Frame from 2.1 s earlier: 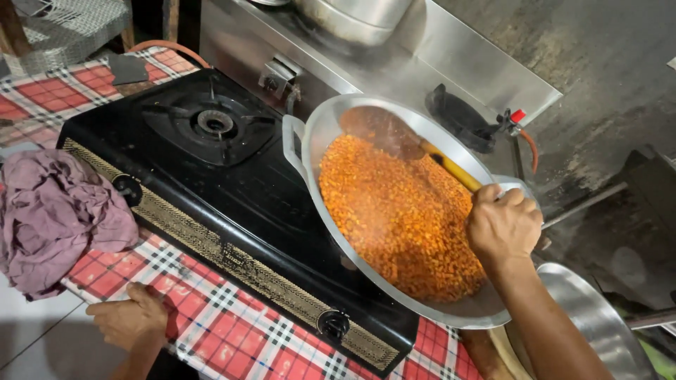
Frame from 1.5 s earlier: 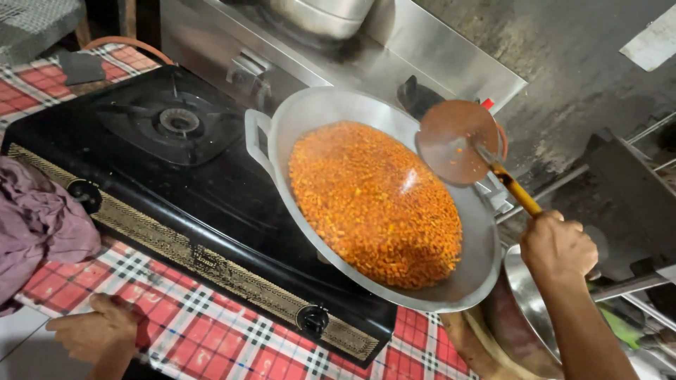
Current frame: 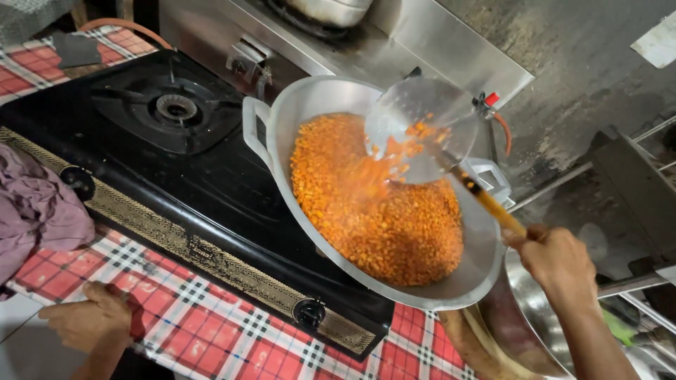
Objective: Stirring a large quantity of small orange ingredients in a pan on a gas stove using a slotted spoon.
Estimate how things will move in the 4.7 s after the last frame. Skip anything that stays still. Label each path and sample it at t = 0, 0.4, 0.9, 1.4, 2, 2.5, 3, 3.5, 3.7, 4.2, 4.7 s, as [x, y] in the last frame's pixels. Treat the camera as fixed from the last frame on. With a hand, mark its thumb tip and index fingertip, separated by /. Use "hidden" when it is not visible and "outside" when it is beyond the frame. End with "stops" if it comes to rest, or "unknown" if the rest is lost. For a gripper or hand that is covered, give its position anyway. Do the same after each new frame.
metal slotted spoon with yellow wooden handle: [448, 163] [495, 166] [453, 219] [435, 209] [497, 175] [461, 215] [446, 231] [445, 178] [475, 168] [463, 210] [435, 232]
left hand: [87, 277]/[36, 316] [84, 276]/[46, 313] [84, 279]/[45, 316] [83, 278]/[40, 315] [83, 277]/[35, 315] [84, 278]/[43, 314] [82, 278]/[44, 315] [83, 278]/[45, 313] [84, 277]/[43, 315] [83, 279]/[43, 315] [80, 281]/[59, 310]
right hand: [505, 232]/[518, 239] [536, 232]/[548, 242] [481, 249]/[495, 265] [489, 255]/[515, 271] [545, 248]/[556, 257] [501, 257]/[521, 271] [485, 259]/[513, 279] [513, 244]/[525, 262] [537, 244]/[555, 255] [489, 230]/[522, 265] [468, 257]/[495, 278]

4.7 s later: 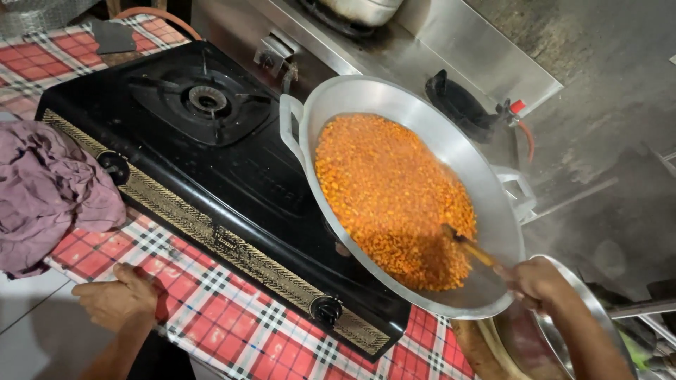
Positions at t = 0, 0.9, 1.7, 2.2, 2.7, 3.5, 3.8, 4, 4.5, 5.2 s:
metal slotted spoon with yellow wooden handle: [458, 239] [487, 182] [486, 264] [453, 267] [444, 189] [451, 173] [438, 187] [438, 210] [434, 220] [441, 240]
left hand: [114, 260]/[91, 287] [116, 257]/[79, 288] [118, 259]/[75, 289] [117, 259]/[75, 291] [117, 264]/[73, 292] [118, 257]/[70, 290] [116, 257]/[69, 290] [112, 258]/[63, 291] stops
right hand: [492, 266]/[520, 290] [556, 257]/[568, 266] [533, 299]/[568, 335] [499, 297]/[524, 322] [489, 230]/[513, 248] [519, 245]/[531, 265] [502, 266]/[530, 282] [482, 266]/[508, 285] [485, 265]/[492, 285] [497, 281]/[509, 299]

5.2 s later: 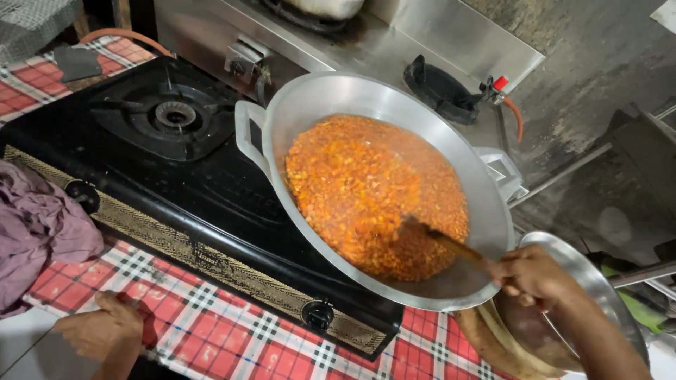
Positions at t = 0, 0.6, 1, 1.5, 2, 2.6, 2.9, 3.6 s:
metal slotted spoon with yellow wooden handle: [427, 230] [457, 187] [436, 202] [405, 199] [398, 173] [415, 149] [399, 161] [425, 162]
right hand: [486, 266]/[500, 283] [528, 251]/[544, 269] [515, 277]/[535, 306] [480, 257]/[465, 249] [452, 214]/[462, 242] [478, 209]/[509, 230] [474, 221]/[505, 254] [489, 218]/[504, 236]

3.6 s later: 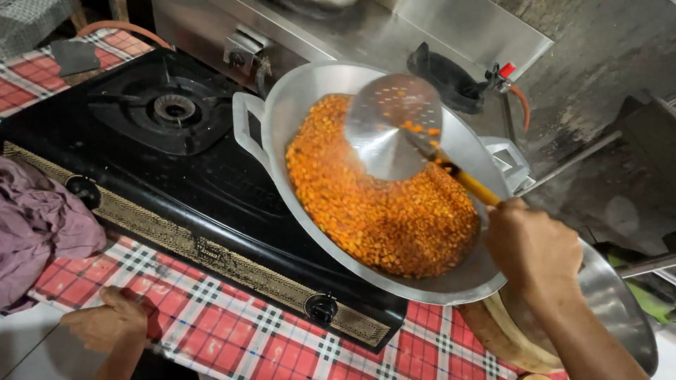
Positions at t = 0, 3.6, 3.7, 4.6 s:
metal slotted spoon with yellow wooden handle: [431, 154] [474, 256] [474, 256] [481, 204]
right hand: [497, 211]/[512, 229] outside outside [557, 304]/[574, 310]

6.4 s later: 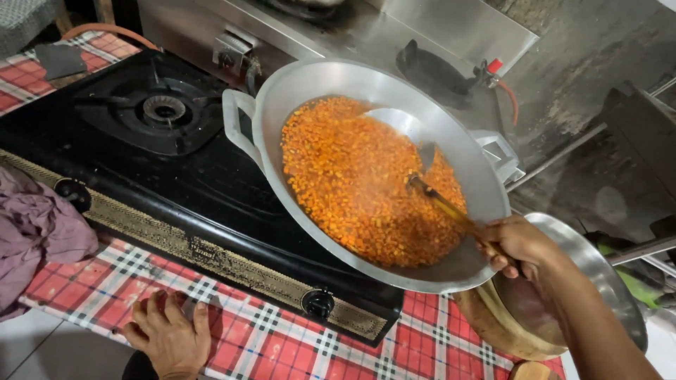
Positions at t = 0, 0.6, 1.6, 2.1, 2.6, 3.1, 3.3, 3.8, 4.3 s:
metal slotted spoon with yellow wooden handle: [425, 189] [457, 154] [451, 213] [431, 201] [444, 166] [430, 201] [446, 196] [432, 228] [425, 218]
right hand: [477, 232]/[482, 245] [527, 237]/[532, 261] [495, 247]/[513, 269] [500, 257]/[513, 280] [532, 254]/[539, 284] [500, 263]/[514, 274] [518, 250]/[522, 254] [463, 247]/[487, 274] [502, 256]/[528, 287]

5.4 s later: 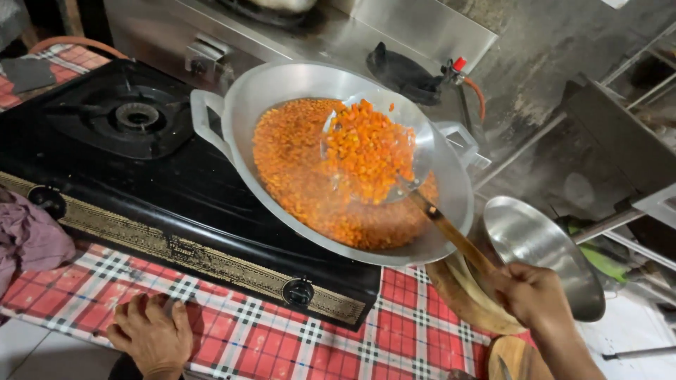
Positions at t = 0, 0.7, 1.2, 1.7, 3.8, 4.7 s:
metal slotted spoon with yellow wooden handle: [414, 194] [392, 220] [395, 215] [397, 213] [404, 188] [405, 169]
left hand: [176, 303]/[154, 305] [381, 256]/[397, 238] [393, 245]/[400, 255] [395, 242]/[409, 249] unknown
right hand: [488, 272]/[503, 294] [456, 302]/[462, 324] [458, 307]/[462, 325] [459, 306]/[473, 328] [460, 236]/[467, 247] [478, 223]/[491, 235]

